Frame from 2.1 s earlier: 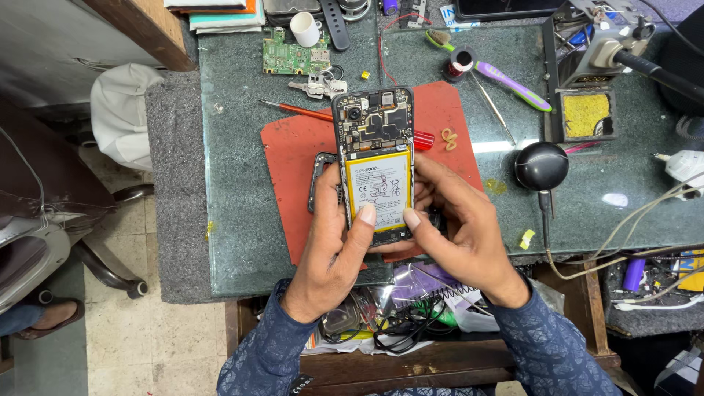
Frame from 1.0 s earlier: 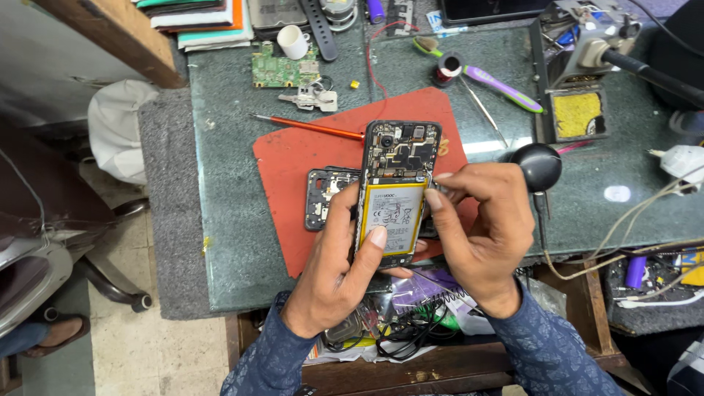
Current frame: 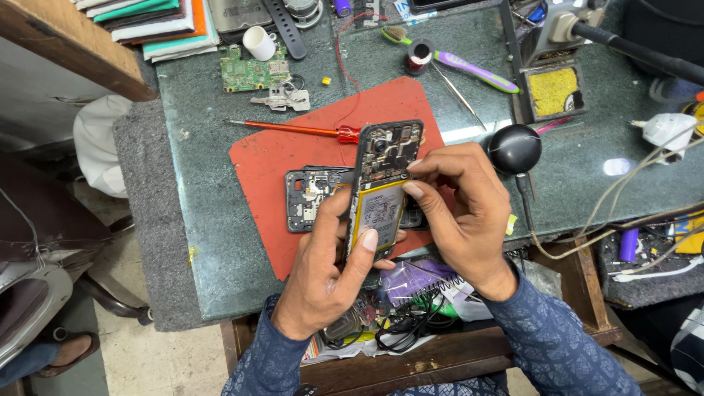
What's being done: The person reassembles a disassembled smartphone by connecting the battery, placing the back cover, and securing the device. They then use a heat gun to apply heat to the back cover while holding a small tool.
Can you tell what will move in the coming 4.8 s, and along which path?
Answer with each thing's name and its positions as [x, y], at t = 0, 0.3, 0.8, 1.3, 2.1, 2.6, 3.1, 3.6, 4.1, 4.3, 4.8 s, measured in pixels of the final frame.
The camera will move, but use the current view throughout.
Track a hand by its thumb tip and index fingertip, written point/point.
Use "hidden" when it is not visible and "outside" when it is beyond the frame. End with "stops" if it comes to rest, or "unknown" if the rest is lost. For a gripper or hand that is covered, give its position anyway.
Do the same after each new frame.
opened smartphone with yellow-edged battery: [383, 190] [343, 185] [323, 184] [320, 181] [319, 175] [321, 173] [322, 170] [322, 172] [325, 182] [322, 181] [320, 186]
left hand: [371, 233]/[364, 182] [337, 222]/[338, 176] [313, 213]/[319, 154] [332, 222]/[311, 168] [334, 223]/[311, 165] [332, 207]/[313, 160] [332, 203]/[314, 156] [333, 209]/[313, 161] [337, 222]/[315, 169] [335, 218]/[314, 167] [340, 229]/[315, 176]
right hand: [410, 184]/[419, 167] [414, 195]/[430, 177] [510, 224]/[512, 221] outside outside unknown

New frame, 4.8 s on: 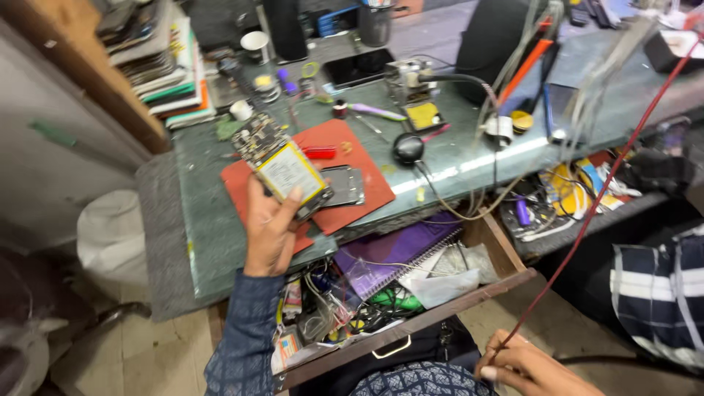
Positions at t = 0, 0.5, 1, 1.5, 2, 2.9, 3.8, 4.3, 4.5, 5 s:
red charging cable with white plug: [600, 198] [493, 165] [481, 176] [488, 179] [488, 181] [481, 164] [495, 146] [490, 153] [493, 149] [514, 138]
left hand: [297, 192]/[279, 164] [288, 187]/[276, 164] [288, 189]/[274, 165] [291, 190]/[275, 169] [296, 191]/[277, 167] [288, 187]/[273, 164] [291, 189]/[268, 166] [297, 190]/[277, 168] [300, 189]/[276, 166] [309, 207]/[292, 175]
right hand: [482, 373]/[488, 374] [364, 256]/[376, 242] [348, 217]/[357, 212] [343, 221]/[354, 220] [339, 224]/[350, 225] [332, 228]/[344, 220] [319, 214]/[328, 207] [326, 210]/[332, 208] [326, 209]/[332, 208] [334, 211]/[335, 181]

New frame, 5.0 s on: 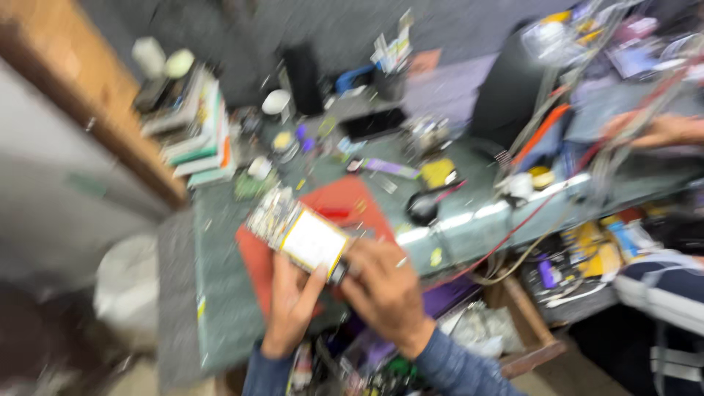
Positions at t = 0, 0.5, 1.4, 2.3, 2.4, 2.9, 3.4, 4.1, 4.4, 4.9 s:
opened smartphone with yellow-edged battery: [301, 233] [306, 223] [306, 243] [316, 242] [317, 241] [319, 238] [318, 244] stops
red charging cable with white plug: [533, 211] [611, 141] [610, 131] [633, 108] [638, 101] [653, 87] [638, 104] [544, 204] [534, 212] [520, 226]
left hand: [322, 271]/[305, 236] [300, 235]/[270, 207] [281, 228]/[261, 212] [295, 239]/[284, 230] [299, 240]/[290, 226] [301, 241]/[291, 229] [299, 243]/[288, 232] [301, 256]/[295, 240] stops
right hand: [347, 278]/[348, 249] [354, 252]/[355, 236] [359, 261]/[356, 251] [360, 262]/[359, 255] [358, 260]/[357, 253] [358, 259]/[361, 251] [362, 263]/[362, 258] [364, 264]/[359, 253] [368, 263]/[357, 246] [367, 264]/[362, 242]

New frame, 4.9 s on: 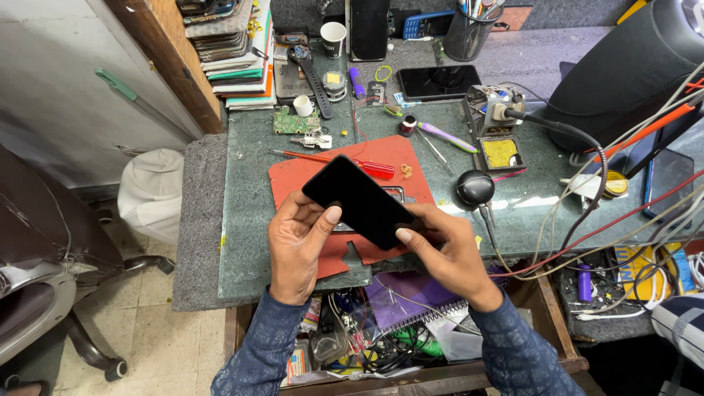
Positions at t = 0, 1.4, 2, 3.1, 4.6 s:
opened smartphone with yellow-edged battery: [359, 202] [365, 243] [376, 232] [366, 235] [365, 216]
red charging cable with white plug: [594, 234] [566, 241] [571, 239] [564, 241] [562, 240]
left hand: [336, 212]/[329, 196] [350, 241]/[340, 240] [367, 254]/[352, 238] [358, 243]/[343, 231] [350, 233]/[333, 177]
right hand: [403, 234]/[401, 210] [432, 232]/[417, 217] [434, 217]/[427, 214] [417, 225]/[416, 218] [425, 232]/[411, 225]

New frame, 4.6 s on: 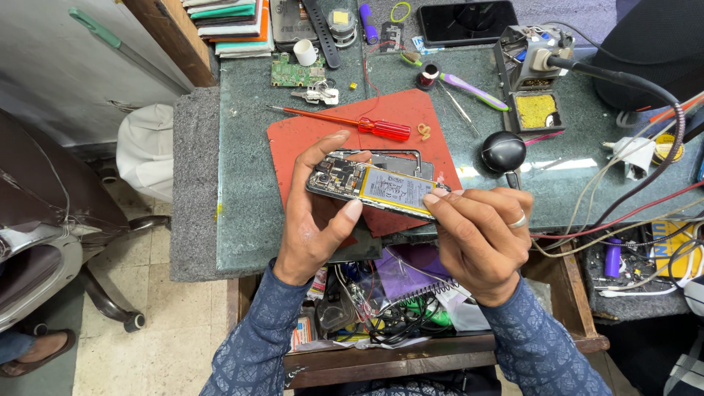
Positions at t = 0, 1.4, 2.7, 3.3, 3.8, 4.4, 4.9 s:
opened smartphone with yellow-edged battery: [376, 186] [371, 189] [368, 190] [367, 190] [365, 192] [365, 186] [338, 162]
red charging cable with white plug: [616, 221] [597, 224] [596, 228] [593, 227] [585, 227] [586, 208] [498, 66]
left hand: [359, 205]/[340, 140] [352, 216]/[329, 148] [351, 218]/[324, 150] [347, 217]/[324, 152] [346, 218]/[323, 154] [358, 207]/[288, 123] [332, 183]/[305, 130]
right hand: [445, 205]/[430, 198] [433, 216]/[419, 204] [431, 219]/[416, 208] [431, 222]/[414, 210] [427, 223]/[411, 211] [418, 229]/[401, 214] [380, 232]/[402, 183]

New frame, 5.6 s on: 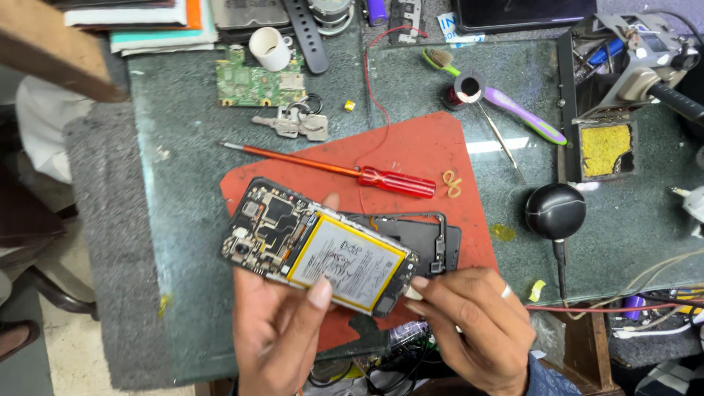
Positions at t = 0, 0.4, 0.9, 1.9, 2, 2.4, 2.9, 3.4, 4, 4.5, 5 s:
opened smartphone with yellow-edged battery: [319, 247] [321, 246] [320, 245] [334, 246] [339, 255] [354, 263] [384, 265] [385, 266] [382, 269] [384, 267] [390, 274]
red charging cable with white plug: [600, 309] [577, 282] [581, 282] outside outside outside stops
left hand: [326, 282]/[277, 204] [338, 285]/[290, 217] [335, 280]/[289, 214] [334, 284]/[319, 222] [337, 289]/[324, 228] [351, 291]/[353, 245] [370, 295]/[374, 235] [373, 299]/[379, 249] [372, 306]/[369, 242] [372, 304]/[369, 244] [376, 309]/[370, 248]
right hand: [411, 297]/[427, 282] [414, 295]/[430, 274] [416, 292]/[428, 271] outside/[531, 389] outside outside [437, 257]/[419, 234] [443, 260]/[420, 240] [436, 265]/[419, 248] [432, 264]/[421, 252] [440, 258]/[428, 265]

